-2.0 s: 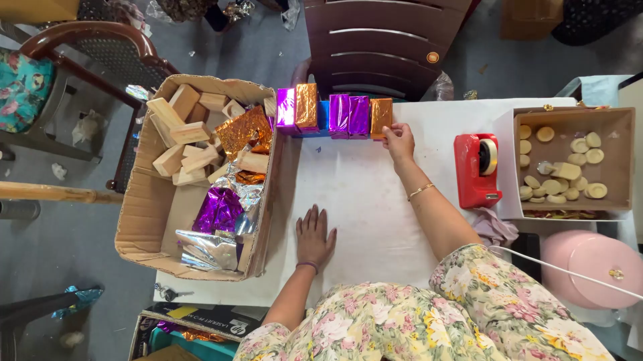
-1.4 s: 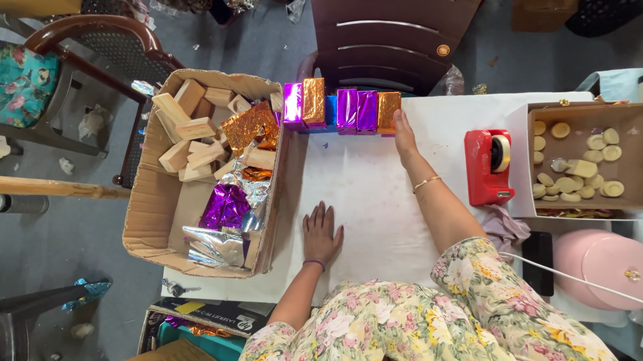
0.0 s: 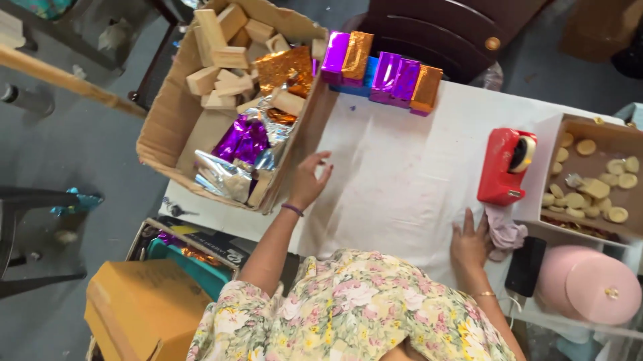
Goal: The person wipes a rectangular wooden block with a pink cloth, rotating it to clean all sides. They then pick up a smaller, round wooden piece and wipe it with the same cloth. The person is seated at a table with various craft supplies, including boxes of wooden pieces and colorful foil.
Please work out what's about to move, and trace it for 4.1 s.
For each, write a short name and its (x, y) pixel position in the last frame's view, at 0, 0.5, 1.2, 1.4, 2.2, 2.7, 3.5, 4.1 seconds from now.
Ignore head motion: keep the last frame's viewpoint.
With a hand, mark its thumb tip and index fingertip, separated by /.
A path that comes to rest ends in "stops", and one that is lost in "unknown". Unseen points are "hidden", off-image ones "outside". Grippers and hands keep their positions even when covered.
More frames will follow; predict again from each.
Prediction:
pink cloth: (504, 233) (505, 230) (439, 210) (438, 208) (405, 174) (397, 213) (395, 202) (386, 204)
wooden block with swivel lid: (233, 86) (233, 86) (228, 94) (209, 91) (375, 195) (386, 203) (369, 202) (381, 210)
left hand: (330, 166)/(328, 153) (229, 148)/(216, 131) (236, 123)/(230, 111) (220, 123)/(216, 117) (377, 198)/(383, 193) (375, 185)/(376, 185) (356, 175)/(367, 173) (368, 179)/(389, 185)
right hand: (453, 225)/(469, 209) (494, 233)/(497, 226) (411, 227)/(425, 203) (422, 226)/(427, 202) (406, 201)/(403, 179) (402, 209)/(400, 203) (393, 204)/(390, 194) (388, 219)/(380, 210)

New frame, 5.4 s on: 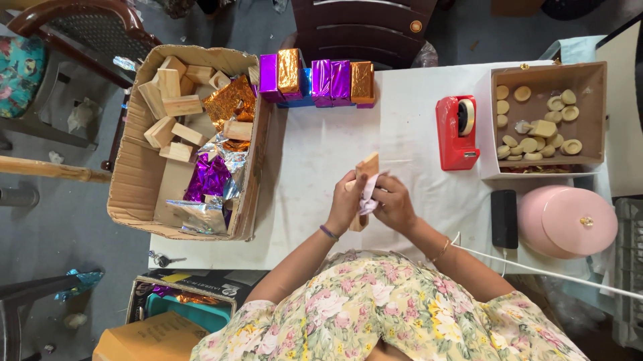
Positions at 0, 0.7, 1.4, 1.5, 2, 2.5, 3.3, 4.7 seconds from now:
pink cloth: (369, 196) (371, 204) (372, 184) (369, 192) (375, 214) (369, 210) (377, 184) (369, 181)
wooden block with swivel lid: (362, 193) (364, 175) (347, 173) (341, 170) (366, 176) (362, 167) (367, 168) (349, 173)
left hand: (366, 177)/(370, 180) (375, 181)/(363, 154) (347, 157)/(346, 150) (333, 152)/(340, 152) (386, 190)/(364, 155) (381, 176)/(361, 149) (380, 181)/(361, 152) (361, 171)/(357, 168)
right hand: (370, 198)/(366, 192) (367, 188)/(361, 190) (372, 183)/(368, 178) (369, 199)/(370, 187) (369, 194)/(362, 193) (362, 193)/(360, 194) (370, 197)/(362, 179) (371, 185)/(364, 176)

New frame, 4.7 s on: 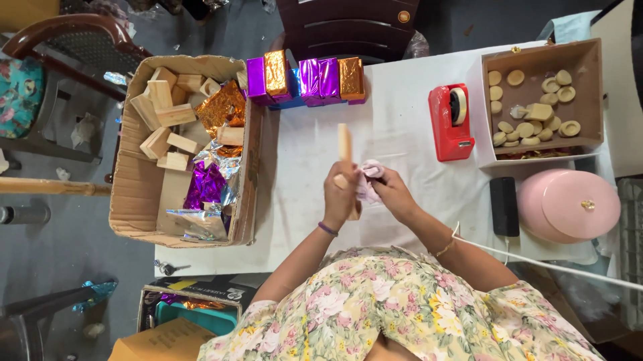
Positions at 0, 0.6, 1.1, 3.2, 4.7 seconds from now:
pink cloth: (369, 180) (368, 205) (368, 202) (404, 202) (390, 197)
wooden block with swivel lid: (347, 173) (357, 174) (351, 170) (399, 184) (385, 179)
left hand: (359, 171)/(355, 168) (373, 176)/(360, 165) (366, 175)/(356, 166) outside outside
right hand: (370, 184)/(363, 175) (364, 196)/(355, 185) (363, 200)/(362, 200) (407, 188)/(390, 183) (395, 183)/(385, 179)

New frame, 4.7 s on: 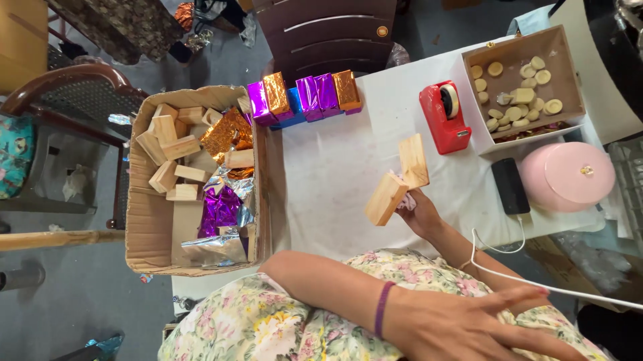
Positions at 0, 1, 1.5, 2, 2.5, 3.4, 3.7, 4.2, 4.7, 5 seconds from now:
pink cloth: (405, 200) (374, 187) (362, 187) (372, 183) (372, 185) (373, 187) (370, 189) (366, 192) (361, 196) (366, 201)
wooden block with swivel lid: (397, 183) (363, 180) (363, 190) (359, 182) (376, 182) (365, 177) (386, 175) (374, 169) (350, 168) (405, 186)
left hand: outside (368, 177)/(365, 172) (354, 172)/(369, 174) (374, 188)/(360, 172) (395, 196)/(370, 169) (374, 169)/(377, 171) (396, 191)/(377, 163) (388, 182)/(373, 160) (342, 158)/(356, 160) (396, 203)/(388, 176)
right hand: (408, 186)/(397, 183) (372, 195)/(372, 190) (368, 198)/(365, 190) (369, 202)/(368, 191) (376, 193)/(370, 186) (373, 192)/(373, 187) (381, 185)/(371, 179) (380, 179)/(374, 176) (369, 207)/(364, 200) (376, 203)/(369, 195)

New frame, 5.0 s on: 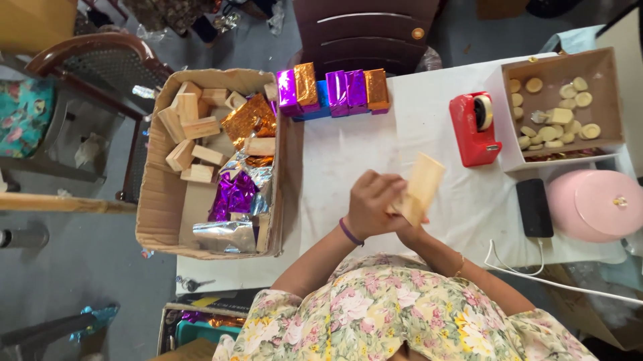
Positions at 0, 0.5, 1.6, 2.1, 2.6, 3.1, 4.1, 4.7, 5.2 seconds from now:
pink cloth: (374, 203) (381, 212) (389, 195) (386, 197) (382, 199) hidden hidden hidden hidden
wooden block with swivel lid: (416, 193) (373, 171) (352, 169) (385, 172) (377, 185) (378, 183) (394, 178) (392, 178) (375, 174)
left hand: (404, 208)/(400, 181) (393, 174)/(378, 170) (348, 158)/(361, 161) (398, 187)/(384, 169) (381, 174)/(393, 173) (394, 189)/(389, 172) (395, 191)/(390, 175) (403, 190)/(391, 173) (387, 180)/(385, 171)
right hand: (383, 205)/(377, 197) (388, 213)/(380, 203) (387, 200)/(391, 197) (384, 193)/(384, 179) (389, 202)/(383, 196) (389, 204)/(382, 189) (384, 199)/(380, 192) (386, 199)/(381, 188) (381, 193)/(374, 182)

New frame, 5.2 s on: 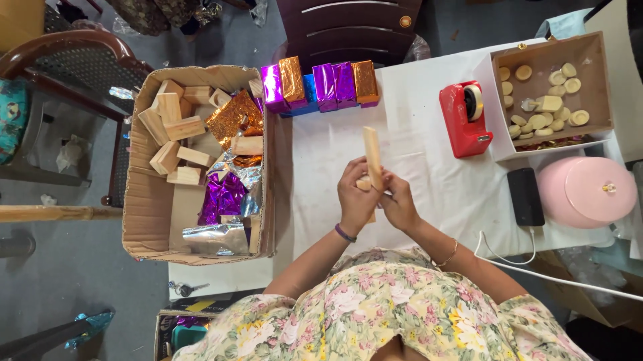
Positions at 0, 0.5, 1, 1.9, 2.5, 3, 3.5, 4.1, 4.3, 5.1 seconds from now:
pink cloth: hidden (384, 189) (374, 189) (386, 166) (364, 203) (369, 197) (398, 174) (389, 185) (376, 197) (403, 190)
wooden block with swivel lid: (371, 172) (377, 195) (376, 218) (373, 207) (376, 204) (370, 218) (383, 209) (380, 211) (375, 219) (395, 213)
left hand: (383, 178)/(381, 169) (388, 198)/(385, 175) (389, 218)/(393, 210) (386, 213)/(389, 209) (384, 212)/(385, 199) (381, 213)/(386, 202) (390, 219)/(396, 215) (387, 221)/(394, 215) (385, 220)/(392, 214) (401, 220)/(406, 218)
right hand: (378, 191)/(371, 180) (385, 188)/(385, 174) (375, 192)/(370, 185) (390, 178)/(376, 163) (374, 210)/(357, 205) (373, 200)/(358, 190) (390, 176)/(394, 172) (379, 187)/(391, 179) (373, 199)/(377, 186) (403, 184)/(403, 181)

